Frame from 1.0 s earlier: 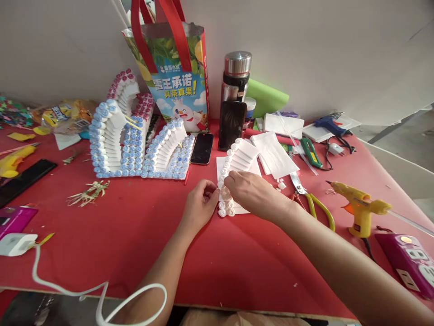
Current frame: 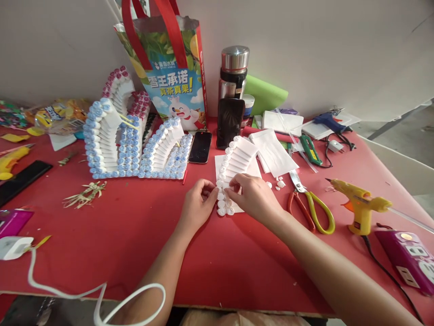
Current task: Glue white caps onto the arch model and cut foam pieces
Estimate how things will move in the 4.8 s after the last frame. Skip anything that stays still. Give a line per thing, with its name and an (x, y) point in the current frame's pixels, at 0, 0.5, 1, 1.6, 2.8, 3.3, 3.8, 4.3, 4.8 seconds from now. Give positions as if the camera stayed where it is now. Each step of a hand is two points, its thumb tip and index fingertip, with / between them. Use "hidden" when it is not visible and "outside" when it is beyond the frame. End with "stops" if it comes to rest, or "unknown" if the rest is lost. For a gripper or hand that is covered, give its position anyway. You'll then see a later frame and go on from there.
left hand: (219, 189)/(216, 191) (219, 189)/(215, 191) (224, 186)/(218, 186) (227, 185)/(220, 186) (234, 212)/(217, 182) (234, 212)/(220, 176) (229, 211)/(217, 183) (225, 210)/(219, 210) (227, 207)/(216, 209)
right hand: (230, 190)/(235, 191) (239, 184)/(241, 189) (250, 187)/(252, 191) (246, 191)/(246, 193) (229, 189)/(228, 185) (232, 190)/(231, 186) (244, 212)/(241, 210) (237, 212)/(238, 216) (237, 211)/(242, 218)

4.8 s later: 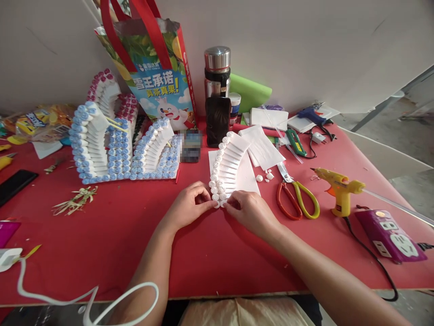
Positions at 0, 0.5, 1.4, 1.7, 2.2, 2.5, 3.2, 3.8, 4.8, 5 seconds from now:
left hand: (218, 202)/(208, 205) (222, 193)/(207, 180) (221, 186)/(209, 176) (221, 185)/(210, 176) (221, 185)/(211, 176) (222, 179)/(213, 174) (221, 177)/(215, 180) (223, 177)/(215, 179) (224, 176)/(215, 180) (219, 173)/(212, 183)
right hand: (229, 204)/(233, 211) (230, 205)/(233, 210) (236, 196)/(233, 195) (247, 188)/(243, 184) (243, 191)/(237, 182) (231, 203)/(223, 190) (230, 202)/(221, 190) (233, 203)/(224, 193) (235, 200)/(227, 192) (251, 205)/(251, 213)

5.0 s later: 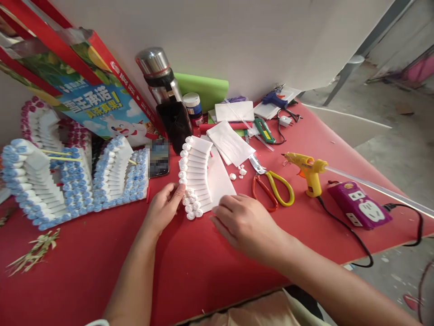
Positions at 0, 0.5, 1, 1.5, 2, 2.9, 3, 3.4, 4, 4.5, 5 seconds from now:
yellow hot glue gun: (310, 168) (310, 168) (323, 168) (227, 198) (222, 193) stops
right hand: (217, 216)/(220, 223) (308, 191)/(320, 178) (306, 176)/(300, 174) (219, 204)/(223, 220) (215, 198)/(221, 216) (215, 200)/(230, 220) (215, 201)/(229, 219) (217, 199)/(218, 214) (215, 201)/(219, 218) (219, 192)/(222, 216) (217, 196)/(229, 218)

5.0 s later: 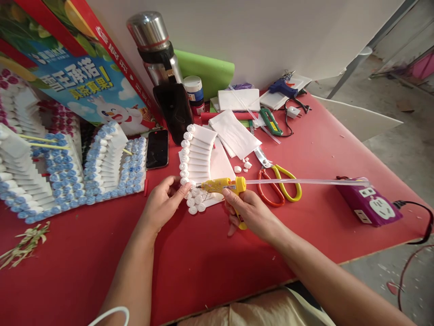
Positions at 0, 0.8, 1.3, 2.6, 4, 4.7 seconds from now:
yellow hot glue gun: (229, 187) (228, 186) (232, 185) (262, 183) (233, 194) (233, 194)
right hand: (223, 189)/(235, 213) (223, 187)/(224, 211) (229, 187)/(226, 207) (257, 187)/(246, 197) (226, 200)/(230, 220) (225, 201)/(238, 221)

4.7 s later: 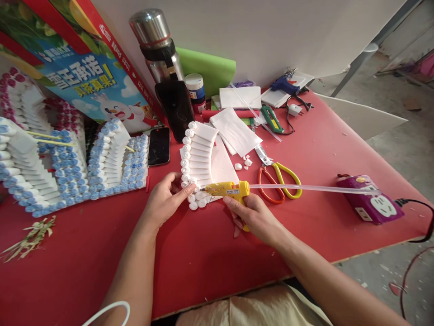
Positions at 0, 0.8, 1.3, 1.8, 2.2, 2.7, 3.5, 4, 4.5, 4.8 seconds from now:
yellow hot glue gun: (233, 190) (244, 187) (245, 189) (247, 188) (248, 188) (239, 183) (235, 185) (235, 185) (237, 185) (241, 181)
right hand: (225, 197)/(238, 217) (238, 192)/(235, 211) (240, 195)/(237, 215) (241, 193)/(237, 212) (241, 193)/(237, 214) (232, 186)/(233, 206) (229, 191)/(230, 209) (229, 191)/(238, 210) (230, 189)/(238, 210) (240, 184)/(233, 207)

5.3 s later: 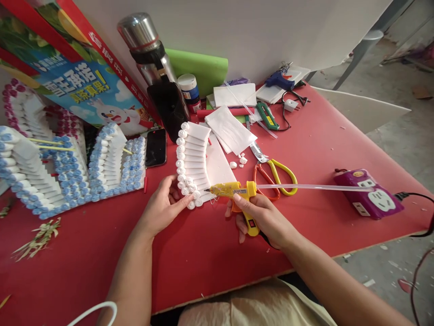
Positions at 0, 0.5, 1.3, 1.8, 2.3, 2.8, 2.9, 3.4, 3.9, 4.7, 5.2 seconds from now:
yellow hot glue gun: (239, 191) (233, 192) (230, 188) (230, 189) (229, 187) (229, 186) (229, 187) (229, 189) (232, 188) (232, 196) (250, 190)
right hand: (236, 195)/(232, 217) (229, 196)/(227, 216) (223, 193)/(235, 215) (224, 192)/(226, 213) (223, 191)/(226, 212) (223, 191)/(234, 213) (223, 192)/(235, 213) (223, 195)/(236, 215) (226, 192)/(237, 214) (227, 201)/(233, 222) (256, 190)/(239, 208)

